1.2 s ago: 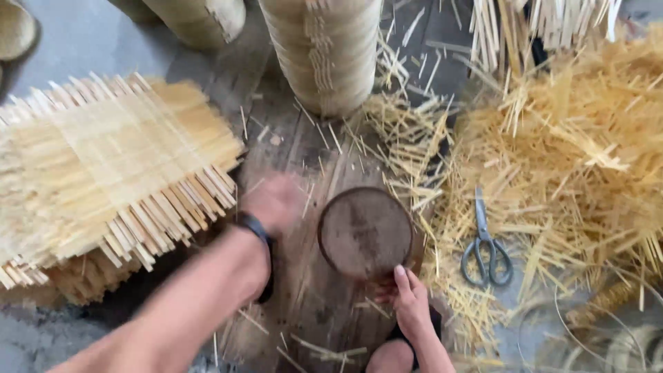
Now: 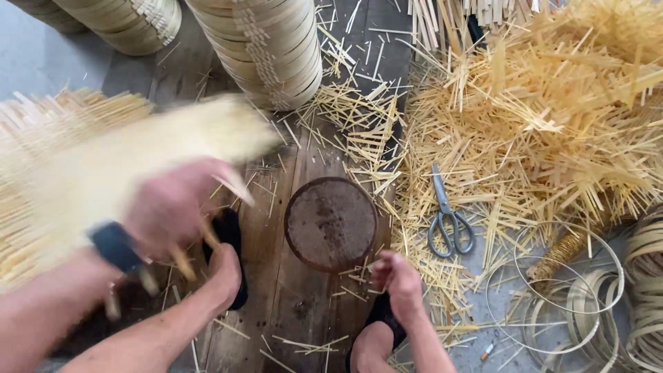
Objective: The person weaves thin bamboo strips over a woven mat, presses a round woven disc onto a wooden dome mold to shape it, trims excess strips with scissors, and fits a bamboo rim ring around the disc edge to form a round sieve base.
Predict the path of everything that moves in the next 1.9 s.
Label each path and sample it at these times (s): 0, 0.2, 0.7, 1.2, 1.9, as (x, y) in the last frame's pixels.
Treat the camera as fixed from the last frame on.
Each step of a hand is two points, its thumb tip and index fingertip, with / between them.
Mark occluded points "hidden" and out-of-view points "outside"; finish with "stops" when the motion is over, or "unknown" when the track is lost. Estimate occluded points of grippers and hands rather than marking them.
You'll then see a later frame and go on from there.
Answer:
woven bamboo mat: (129, 181) (330, 234) (333, 230) (330, 221) (348, 220)
left hand: (272, 234)/(283, 239) (347, 300)/(363, 296) (313, 256)/(301, 211) (311, 255)/(287, 219) (331, 278)/(351, 242)
right hand: (395, 258)/(380, 256) (451, 245)/(404, 238) (401, 253)/(395, 243) (360, 251)/(376, 232) (498, 268)/(517, 262)

